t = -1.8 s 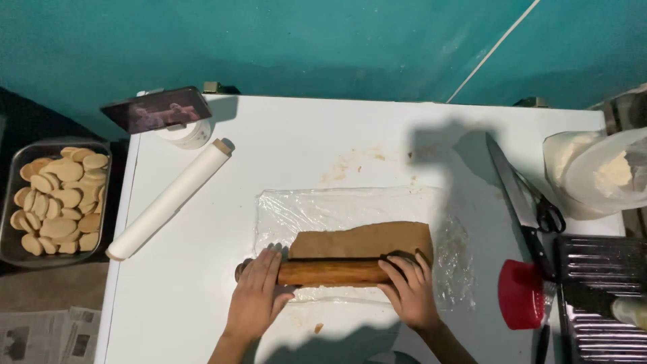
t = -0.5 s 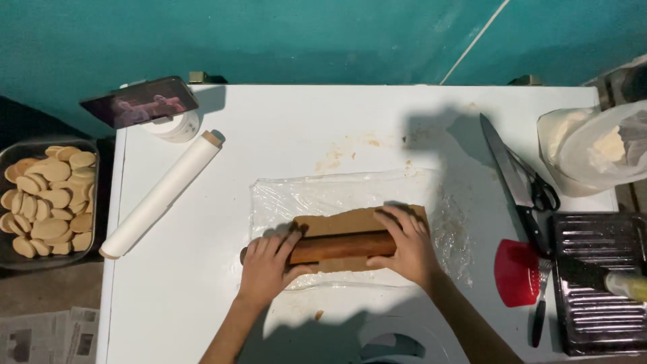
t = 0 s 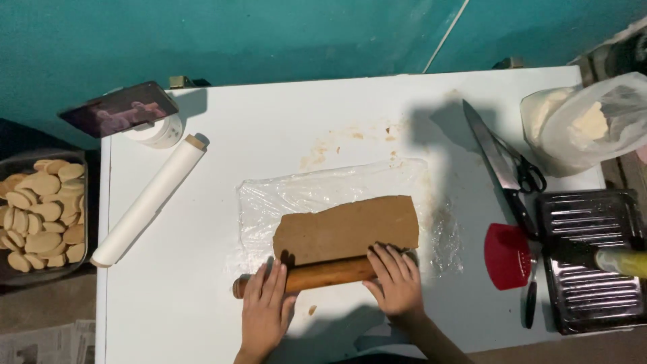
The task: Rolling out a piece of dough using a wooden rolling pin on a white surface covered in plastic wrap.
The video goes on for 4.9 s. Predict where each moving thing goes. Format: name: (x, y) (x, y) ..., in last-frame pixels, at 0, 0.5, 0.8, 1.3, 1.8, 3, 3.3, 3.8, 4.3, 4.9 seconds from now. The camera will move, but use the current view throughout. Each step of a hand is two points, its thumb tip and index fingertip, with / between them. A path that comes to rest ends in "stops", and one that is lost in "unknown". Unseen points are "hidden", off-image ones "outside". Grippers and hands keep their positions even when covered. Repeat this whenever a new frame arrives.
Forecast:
wooden rolling pin: (327, 273) (374, 257) (377, 235) (380, 246) (373, 233) (387, 270) (377, 239) (362, 200) (368, 193) (305, 260)
left hand: (292, 300)/(282, 268) (334, 277)/(328, 249) (342, 234)/(323, 203) (346, 253)/(328, 220) (336, 210)/(317, 181) (338, 285)/(335, 255) (344, 254)/(335, 222) (332, 173)/(319, 145) (338, 212)/(327, 186) (273, 282)/(266, 255)
right hand: (361, 288)/(373, 253) (416, 268)/(419, 240) (413, 224)/(417, 192) (424, 246)/(426, 214) (412, 203)/(417, 173) (426, 273)/(431, 245) (415, 244)/(422, 213) (404, 163)/(406, 139) (411, 196)/(408, 169) (349, 268)/(348, 239)

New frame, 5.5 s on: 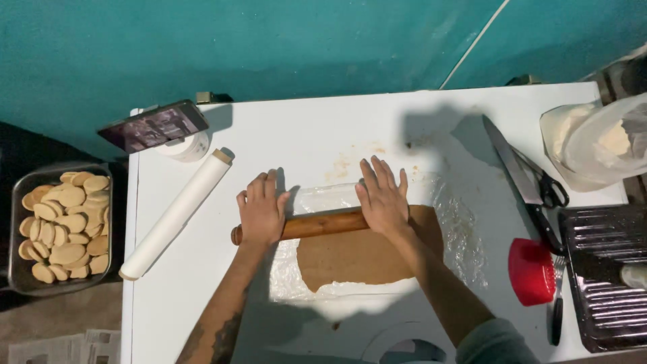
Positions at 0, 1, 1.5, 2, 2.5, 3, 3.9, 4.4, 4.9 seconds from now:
wooden rolling pin: (317, 224) (347, 247) (355, 277) (359, 282) (407, 267) (401, 220) (414, 262) (414, 292) (396, 231)
sheet of brown dough: (368, 248) (367, 246) (372, 242) (380, 249) (375, 245) (376, 242) (381, 249) (375, 252) (376, 247)
left hand: (285, 197)/(271, 175) (313, 264)/(306, 238) (319, 290)/(307, 255) (330, 287)/(312, 248) (372, 286)/(367, 256) (357, 184)/(342, 160) (391, 270)/(366, 234) (363, 306)/(368, 276) (366, 230)/(354, 199)
right hand: (360, 192)/(365, 167) (385, 259)/(382, 228) (379, 286)/(397, 247) (376, 287)/(397, 242) (440, 277)/(445, 247) (429, 181)/(440, 152) (440, 265)/(455, 226) (467, 298)/(456, 278) (435, 228)/(437, 189)

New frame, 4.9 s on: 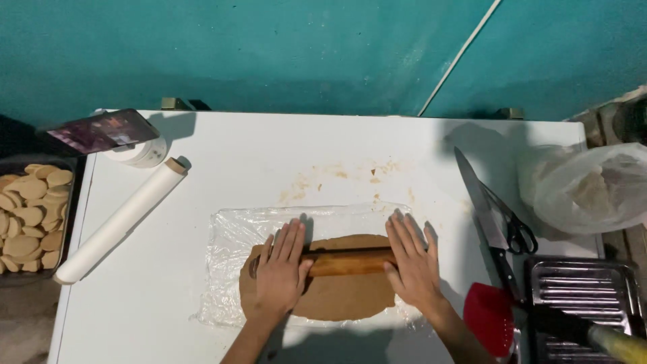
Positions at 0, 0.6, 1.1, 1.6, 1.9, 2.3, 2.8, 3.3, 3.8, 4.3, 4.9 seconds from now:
wooden rolling pin: (342, 263) (340, 236) (293, 288) (280, 270) (280, 247) (280, 236) (279, 226) (284, 271) (282, 315) (284, 344) (379, 302)
sheet of brown dough: (317, 278) (322, 275) (322, 275) (320, 275) (320, 268) (319, 265) (318, 277) (322, 272) (316, 272) (320, 278) (320, 278)
left hand: (310, 258)/(301, 224) (310, 259)/(306, 218) (256, 298)/(257, 269) (249, 257)/(242, 225) (246, 214)/(242, 184) (242, 204)/(232, 177) (239, 245)/(240, 214) (254, 285)/(251, 253) (255, 336)/(244, 294) outside/(240, 331) (237, 335)/(221, 304)
right hand: (385, 263)/(390, 222) (380, 249)/(384, 212) (347, 299)/(347, 268) (323, 256)/(331, 225) (325, 215)/(337, 182) (325, 199)/(339, 171) (319, 243)/(316, 210) (319, 281)/(318, 244) (299, 352)/(329, 299) (325, 352)/(331, 327) outside/(398, 350)

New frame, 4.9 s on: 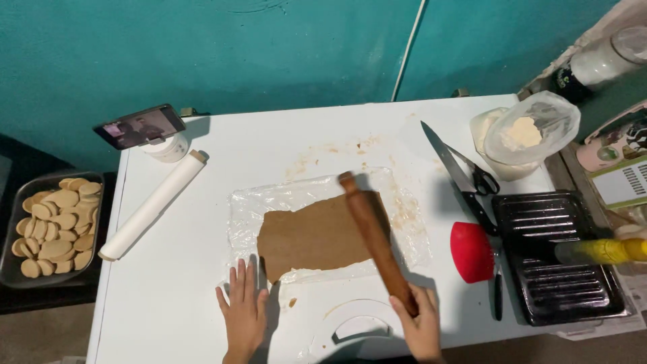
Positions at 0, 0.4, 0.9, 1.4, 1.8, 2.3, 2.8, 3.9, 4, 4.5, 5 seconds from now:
wooden rolling pin: (379, 246) (444, 221) (448, 215) stops
clear plastic wrap sheet: (323, 226) (323, 226) (323, 226) (323, 226) (323, 226) (323, 226) (329, 235) (329, 244) stops
left hand: (264, 291)/(248, 266) (264, 286)/(254, 267) (277, 231)/(271, 206) (344, 237)/(331, 210) (344, 227)/(332, 202) (290, 218)/(281, 195) (256, 209)/(253, 208) (229, 242)/(236, 239) (228, 242)/(233, 237) (331, 230)/(319, 202) (279, 242)/(252, 221)
right hand: (390, 301)/(402, 285) (442, 259)/(454, 264) (392, 221)/(410, 196) (344, 231)/(348, 204) (343, 226)/(345, 199) (360, 214)/(365, 190) (377, 183)/(380, 177) (404, 209)/(398, 209) (406, 211)/(399, 210) (332, 229)/(328, 203) (377, 217)/(395, 191)

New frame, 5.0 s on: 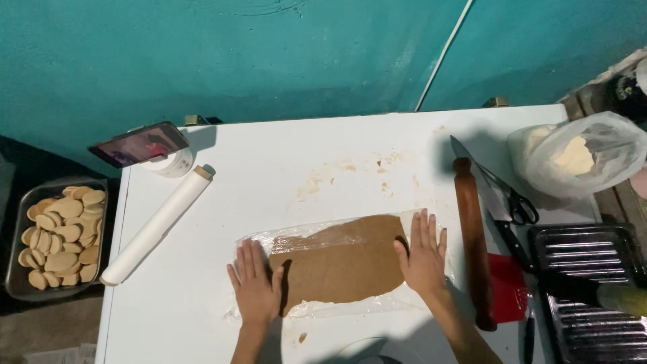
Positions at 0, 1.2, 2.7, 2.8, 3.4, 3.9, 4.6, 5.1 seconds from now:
left hand: (284, 264)/(256, 240) (242, 267)/(236, 250) (245, 259)/(244, 253) (249, 260)/(246, 253) (242, 238)/(241, 236) (236, 212)/(235, 211) (334, 262)/(321, 230) (272, 247)/(266, 224)
right hand: (393, 242)/(415, 214) (428, 243)/(432, 232) (418, 234)/(419, 229) (415, 238)/(417, 232) (410, 235)/(406, 226) (419, 198)/(414, 197) (345, 254)/(345, 221) (395, 221)/(397, 207)

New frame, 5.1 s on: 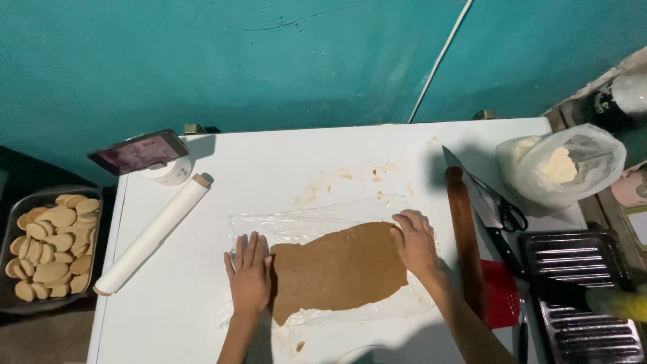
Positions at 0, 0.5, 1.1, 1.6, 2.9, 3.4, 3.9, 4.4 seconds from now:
left hand: (271, 257)/(265, 235) (274, 253)/(270, 234) (253, 314)/(236, 316) (236, 318)/(224, 323) (309, 277)/(291, 251) (332, 290)/(319, 259) (289, 285)/(268, 262) (269, 308)/(240, 286)
right hand: (391, 230)/(393, 218) (363, 235)/(363, 222) (425, 296)/(437, 302) (439, 295)/(452, 282) (382, 261)/(390, 235) (415, 255)/(408, 239) (398, 266)/(403, 252) (432, 272)/(442, 252)

